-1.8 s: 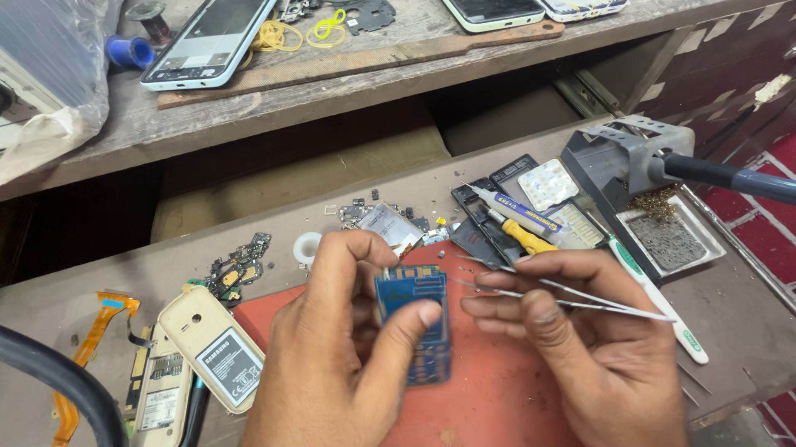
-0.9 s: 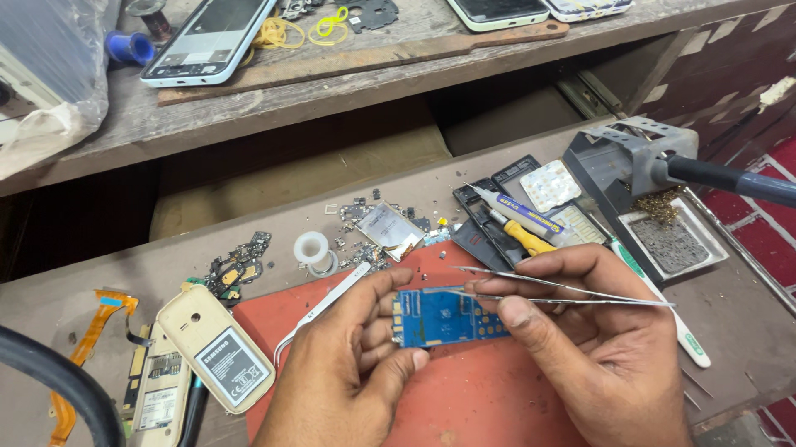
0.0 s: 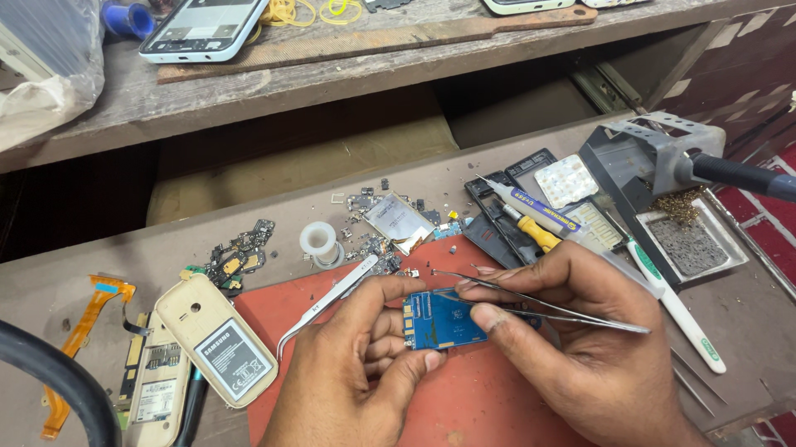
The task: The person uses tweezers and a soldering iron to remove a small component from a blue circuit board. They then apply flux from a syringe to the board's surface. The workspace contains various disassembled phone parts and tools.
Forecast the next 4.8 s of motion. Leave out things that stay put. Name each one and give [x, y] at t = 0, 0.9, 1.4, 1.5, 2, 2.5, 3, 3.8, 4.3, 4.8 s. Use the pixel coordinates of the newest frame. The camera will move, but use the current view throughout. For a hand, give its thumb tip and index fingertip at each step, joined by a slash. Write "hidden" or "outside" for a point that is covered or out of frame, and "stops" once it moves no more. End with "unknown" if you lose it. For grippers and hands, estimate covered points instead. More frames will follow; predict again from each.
blue circuit board: [468, 315] [469, 318] [469, 318] [469, 319] [464, 320] [476, 302] [456, 290] [464, 308] [464, 294] [466, 295]
black tweezers with silver end: [544, 308] [544, 307] [546, 308] [546, 308] [533, 307] [561, 303] [556, 304] [537, 302] [549, 284] [549, 283]
black plastic speaker frame: hidden hidden hidden hidden hidden hidden [438, 258] [443, 274] [413, 280] [392, 268]
left hand: [428, 356]/[425, 294] [426, 358]/[430, 293] [425, 358]/[427, 294] [425, 359]/[427, 296] [428, 360]/[427, 293] [442, 351]/[422, 266] [430, 310]/[408, 224] [454, 303]/[433, 238] [420, 315]/[406, 249] [375, 309]/[366, 254]
right hand: [494, 317]/[506, 298] [492, 315]/[508, 298] [492, 314]/[508, 300] [494, 314]/[507, 301] [480, 315]/[498, 298] [492, 381]/[501, 270] [499, 310]/[494, 296] [478, 326]/[478, 314] [497, 305]/[494, 299] [498, 302]/[502, 289]

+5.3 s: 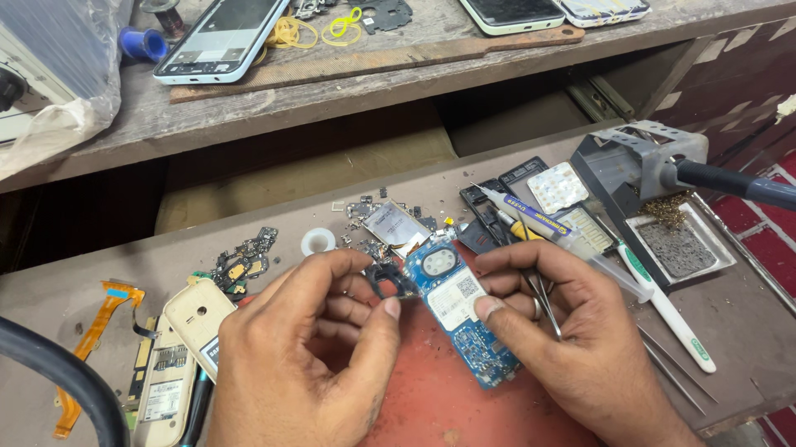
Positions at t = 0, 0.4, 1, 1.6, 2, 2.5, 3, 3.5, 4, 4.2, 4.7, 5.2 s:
blue circuit board: [461, 310] [456, 319] [457, 335] [464, 327] [452, 312] [454, 310] [471, 309] stops
black tweezers with silver end: [531, 276] [527, 284] [509, 302] [487, 286] [475, 281] [520, 287] [528, 328] [483, 277] [564, 269] [531, 249] [649, 109] [740, 118]
blue-handled soldering iron: [748, 186] [748, 186] [748, 186] [748, 186] [748, 186] [748, 186] [748, 186] [748, 186] [748, 186] [748, 186] outside outside
black plastic speaker frame: [389, 279] [388, 287] [412, 311] [411, 319] [404, 313] [407, 316] hidden hidden hidden hidden [481, 313] hidden
left hand: [386, 305]/[377, 269] [406, 303]/[379, 275] [405, 300]/[408, 275] [406, 314]/[403, 289] [403, 310]/[394, 291] [388, 307]/[389, 269] [444, 358]/[461, 294] [421, 299]/[444, 263] [514, 276]/[521, 255] [522, 274]/[499, 260] [638, 184]/[643, 146] [679, 158]/[684, 139]
right hand: [483, 309]/[475, 273] [477, 317]/[464, 280] [472, 323]/[460, 317] [457, 364]/[449, 294] [460, 346]/[440, 284] [500, 312]/[472, 261] [510, 333]/[512, 299] [561, 348]/[548, 245] [729, 262]/[751, 297] [747, 228]/[747, 267] outside outside

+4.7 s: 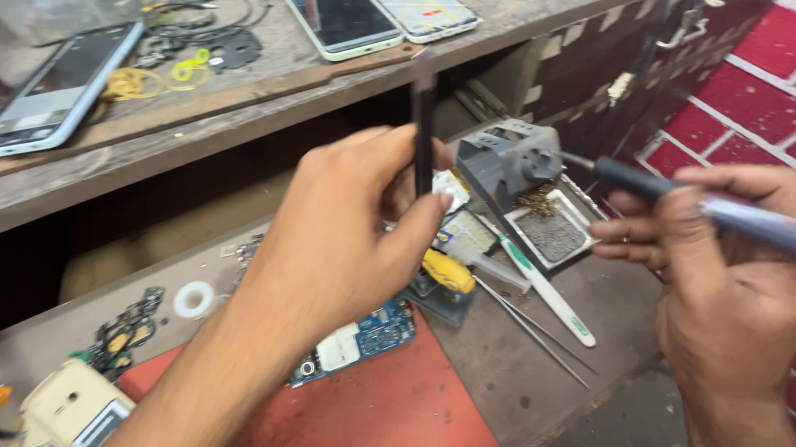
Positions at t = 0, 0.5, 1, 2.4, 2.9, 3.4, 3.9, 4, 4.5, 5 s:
black tweezers with silver end: [424, 137] [532, 121] [514, 129] [515, 122] [515, 124] [514, 122] [510, 126] [515, 124] [375, 150] hidden
blue-handled soldering iron: [721, 210] [717, 249] [650, 248] [661, 245] [645, 254] [651, 244] [691, 247] [721, 254] [634, 279] [515, 379]
left hand: [434, 206]/[431, 170] [496, 164]/[496, 146] [497, 170]/[506, 146] [493, 168]/[502, 147] [493, 170]/[500, 147] [491, 170]/[499, 145] [490, 169]/[496, 148] [486, 168]/[486, 152] [392, 226]/[387, 195] [266, 399]/[262, 369]
right hand: [671, 195]/[683, 181] [619, 223]/[608, 204] [558, 216]/[563, 191] [566, 220]/[556, 206] [561, 223]/[558, 211] [566, 211]/[564, 196] [597, 218]/[584, 209] [643, 223]/[622, 216] [674, 265]/[611, 262] [457, 372]/[449, 340]

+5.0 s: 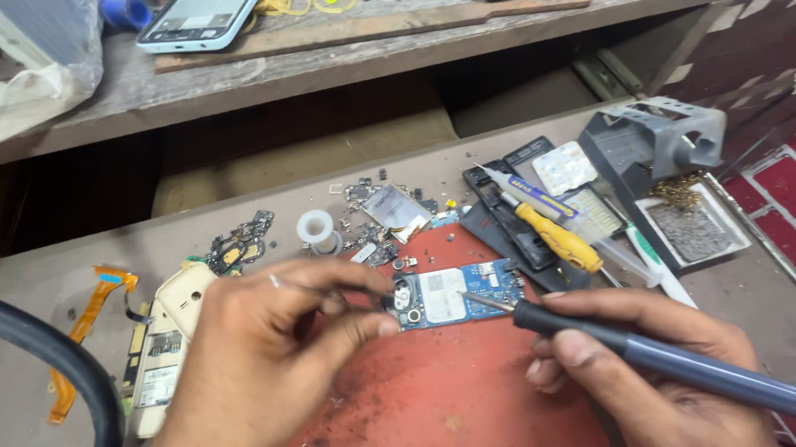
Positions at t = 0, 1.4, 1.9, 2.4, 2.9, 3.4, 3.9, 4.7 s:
black tweezers with silver end: hidden [361, 393] [363, 394] [364, 392] [364, 388] [358, 380] [357, 378] [347, 371]
blue-handled soldering iron: [659, 356] [560, 401] stops
left hand: [385, 321]/[384, 291] [381, 378]/[380, 351] [376, 369]/[380, 351] [379, 367]/[381, 353] [383, 376]/[382, 350] [388, 365]/[386, 343] [390, 375]/[386, 343] [394, 357]/[381, 342]
right hand: [572, 339]/[562, 305] [488, 388]/[485, 348] [489, 388]/[489, 344] [487, 385]/[489, 341] [486, 380]/[487, 340] stops

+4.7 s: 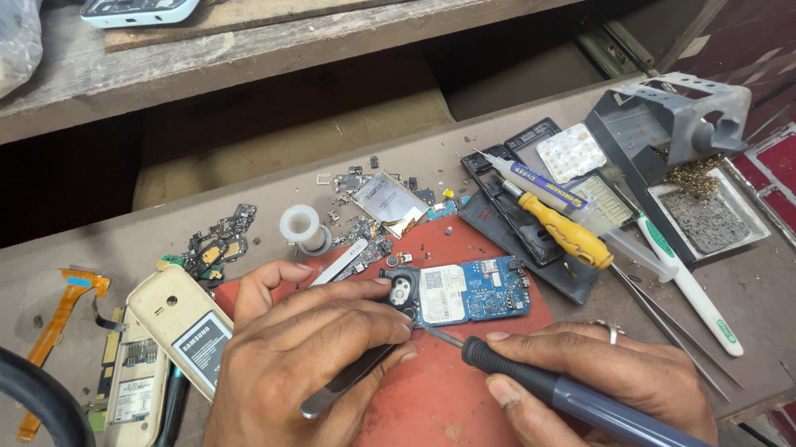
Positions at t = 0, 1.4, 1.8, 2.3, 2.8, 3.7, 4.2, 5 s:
black tweezers with silver end: [358, 370] [352, 356] [351, 354] [350, 354] [351, 353] [347, 345] stops
left hand: [409, 356]/[395, 340] [410, 353]/[392, 332] [408, 351]/[394, 332] [406, 351]/[392, 332] stops

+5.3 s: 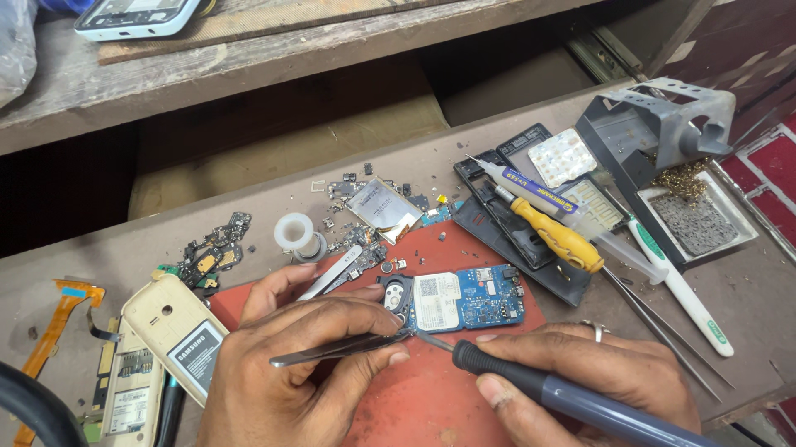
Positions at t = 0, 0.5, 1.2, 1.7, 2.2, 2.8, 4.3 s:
black tweezers with silver end: [341, 348] [338, 346] [322, 352] [298, 335] [312, 288] [331, 264] [294, 239]
black plastic speaker frame: [394, 302] [394, 300] [392, 306] [392, 306] [392, 306] [398, 312] [414, 216]
left hand: [397, 359]/[383, 336] [398, 357]/[381, 335] [387, 359]/[372, 337] [374, 340]/[354, 307] [373, 316]/[351, 291] [381, 304]/[371, 304] [359, 284]/[347, 255]

